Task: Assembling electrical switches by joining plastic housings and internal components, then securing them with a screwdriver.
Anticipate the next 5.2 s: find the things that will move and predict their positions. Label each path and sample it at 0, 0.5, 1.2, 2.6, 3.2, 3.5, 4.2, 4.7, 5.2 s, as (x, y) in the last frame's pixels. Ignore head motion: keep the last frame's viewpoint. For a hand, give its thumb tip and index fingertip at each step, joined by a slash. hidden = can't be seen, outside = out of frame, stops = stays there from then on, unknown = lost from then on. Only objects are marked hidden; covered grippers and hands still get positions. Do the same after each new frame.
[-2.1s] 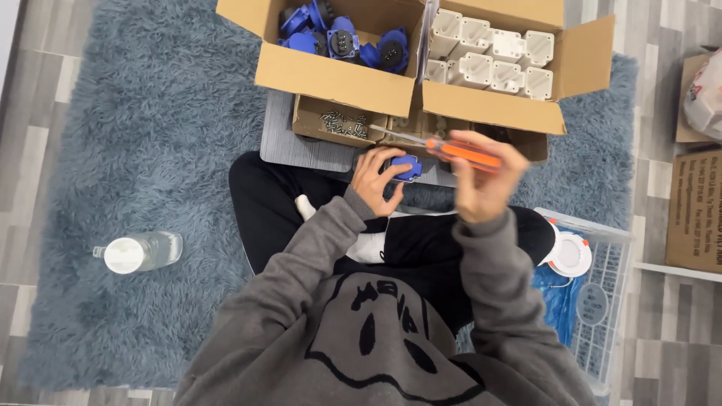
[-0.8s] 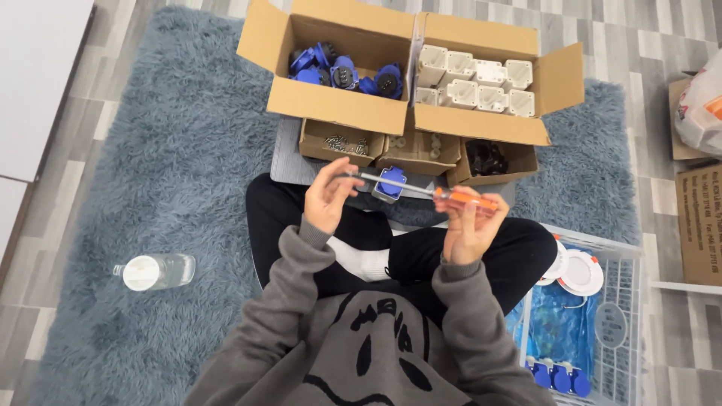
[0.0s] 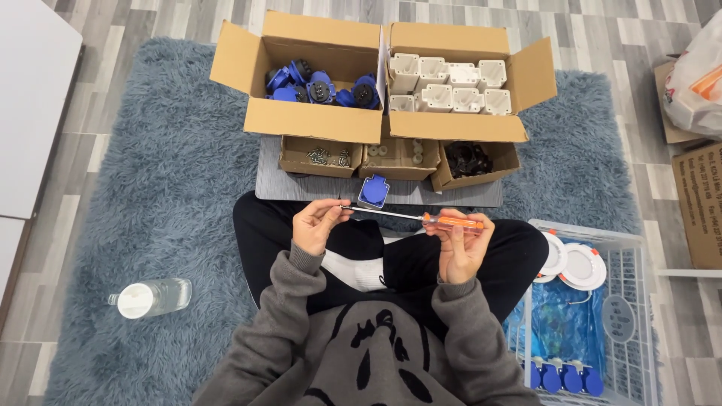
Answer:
orange-handled screwdriver: (434, 220) (421, 225) (428, 224) (342, 156) (360, 162) (370, 166) stops
small metal screw: (344, 208) (330, 210) (344, 215) (367, 174) hidden hidden hidden hidden hidden
left hand: (337, 207)/(340, 200) (343, 214)/(344, 209) (337, 213)/(341, 211) (355, 159)/(331, 128) (373, 169)/(362, 137) (383, 172)/(379, 143) (391, 174)/(389, 148) stops
right hand: (461, 225)/(474, 217) (438, 230)/(454, 216) (445, 227)/(462, 215) (374, 205)/(386, 176) (373, 205)/(384, 179) stops

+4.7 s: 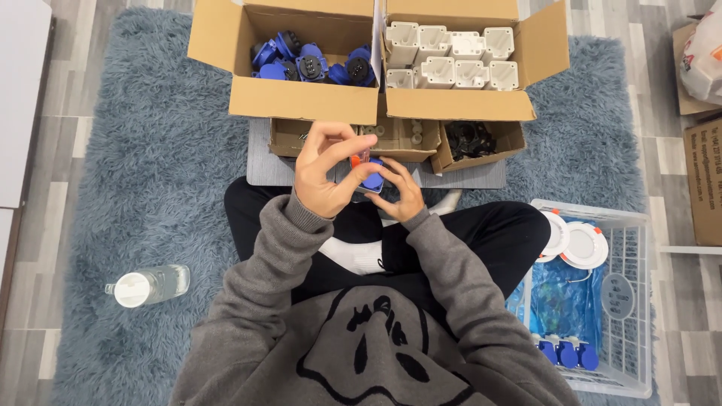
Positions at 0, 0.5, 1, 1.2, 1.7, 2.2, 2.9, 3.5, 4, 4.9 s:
left hand: (378, 162)/(374, 135) (378, 162)/(375, 131) (369, 158)/(376, 132) (359, 158)/(381, 134) (365, 161)/(383, 138) (365, 165)/(377, 138) (360, 161)/(379, 136) (370, 170)/(380, 137) (376, 170)/(376, 132) (379, 167)/(371, 130)

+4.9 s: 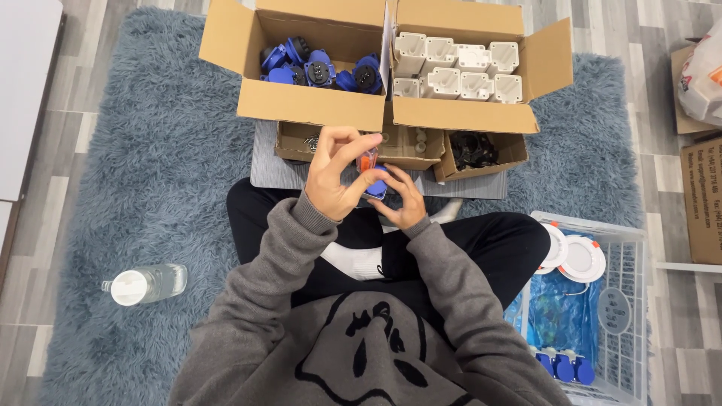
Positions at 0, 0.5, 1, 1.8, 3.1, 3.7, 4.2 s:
orange-handled screwdriver: (367, 161) (368, 161) (349, 153) (285, 134) (293, 202) (284, 203) (209, 209)
left hand: (385, 170)/(379, 134) (389, 176)/(383, 134) (365, 156)/(355, 120) (298, 126)/(265, 115) (302, 200)/(226, 185) (294, 199)/(210, 187) (211, 200)/(111, 215)
right hand: (368, 198)/(382, 175) (370, 198)/(382, 174) (370, 197)/(382, 171) (367, 196)/(379, 171) (389, 202)/(383, 184) (379, 196)/(379, 189) (324, 144)/(318, 146)

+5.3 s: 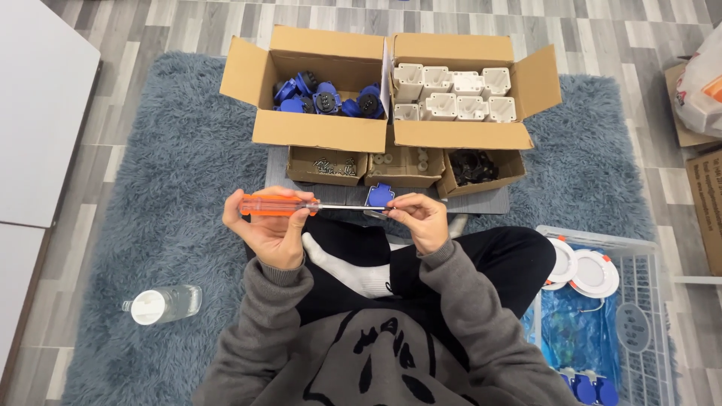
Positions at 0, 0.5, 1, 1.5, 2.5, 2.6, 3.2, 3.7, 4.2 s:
orange-handled screwdriver: (302, 206) (302, 205) (288, 196) (309, 199) (332, 191) (335, 188) (343, 167) (353, 182) (365, 199)
blue-capped socket with white housing: (379, 198) (379, 198) (376, 198) (377, 204) (377, 206) (378, 199) (381, 180) (380, 196) (378, 210)
small metal screw: (389, 209) (392, 213) (369, 205) (363, 211) (365, 212) (366, 208) (371, 184) hidden hidden
left hand: (307, 203)/(237, 188) (306, 204)/(239, 187) (294, 193)/(221, 177) (322, 199)/(265, 170) (344, 194)/(309, 161) (348, 191)/(311, 157) (357, 174)/(327, 141) (368, 186)/(345, 152) (368, 203)/(371, 178)
right hand: (390, 211)/(396, 203) (386, 218)/(397, 219) (383, 212)/(381, 195) (376, 218)/(373, 191) (372, 217)/(377, 193) (373, 212)/(377, 188) (376, 199)/(382, 175) (374, 210)/(380, 189) (370, 222)/(376, 200)

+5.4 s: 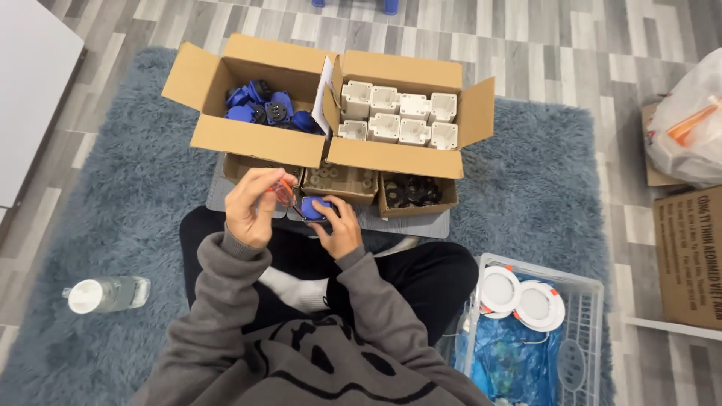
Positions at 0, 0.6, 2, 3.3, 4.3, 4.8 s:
orange-handled screwdriver: (284, 194) (266, 186) (267, 183) (262, 177) (262, 182) (262, 183)
left hand: (277, 194)/(288, 173) (282, 193)/(276, 166) (283, 190)/(279, 165) (265, 184)/(276, 163) (267, 189)/(276, 166) (272, 195)/(275, 167)

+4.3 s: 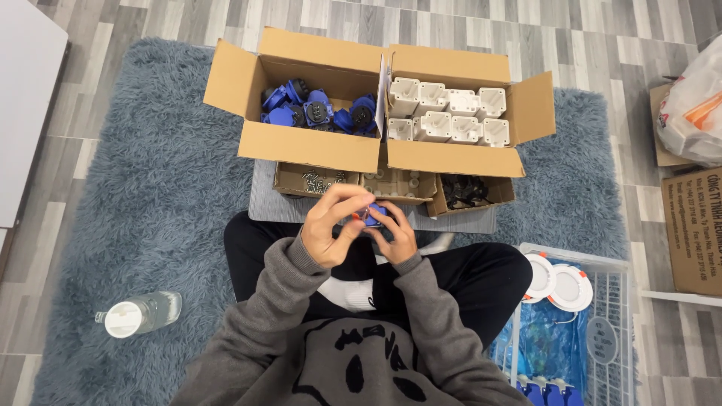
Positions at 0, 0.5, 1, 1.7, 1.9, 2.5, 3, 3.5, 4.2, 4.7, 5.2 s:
orange-handled screwdriver: (359, 214) (359, 216) (360, 214) (358, 209) (358, 209) (360, 206) (358, 206) (359, 206) (349, 232) (383, 311) (377, 322)
blue-capped socket with white housing: (373, 215) (374, 216) (375, 215) (376, 215) (373, 216) (372, 215) (371, 216) (372, 215) (370, 215) (383, 225) (397, 246)
left hand: (364, 222)/(374, 197) (371, 228)/(372, 198) (373, 226)/(374, 196) (373, 216)/(373, 188) (359, 211)/(374, 188) (358, 208)/(372, 184) (356, 205)/(372, 186) (359, 207)/(373, 185) (372, 245)/(359, 208) (385, 317)/(394, 312) (380, 337)/(385, 327)
right hand: (365, 228)/(370, 211) (368, 227)/(370, 210) (367, 227)/(369, 210) (365, 228)/(369, 210) (365, 229)/(370, 210) (365, 228)/(370, 209) (365, 228)/(371, 209) (365, 228)/(370, 210) (372, 228)/(370, 212) (375, 238)/(390, 213) (387, 259)/(406, 226)

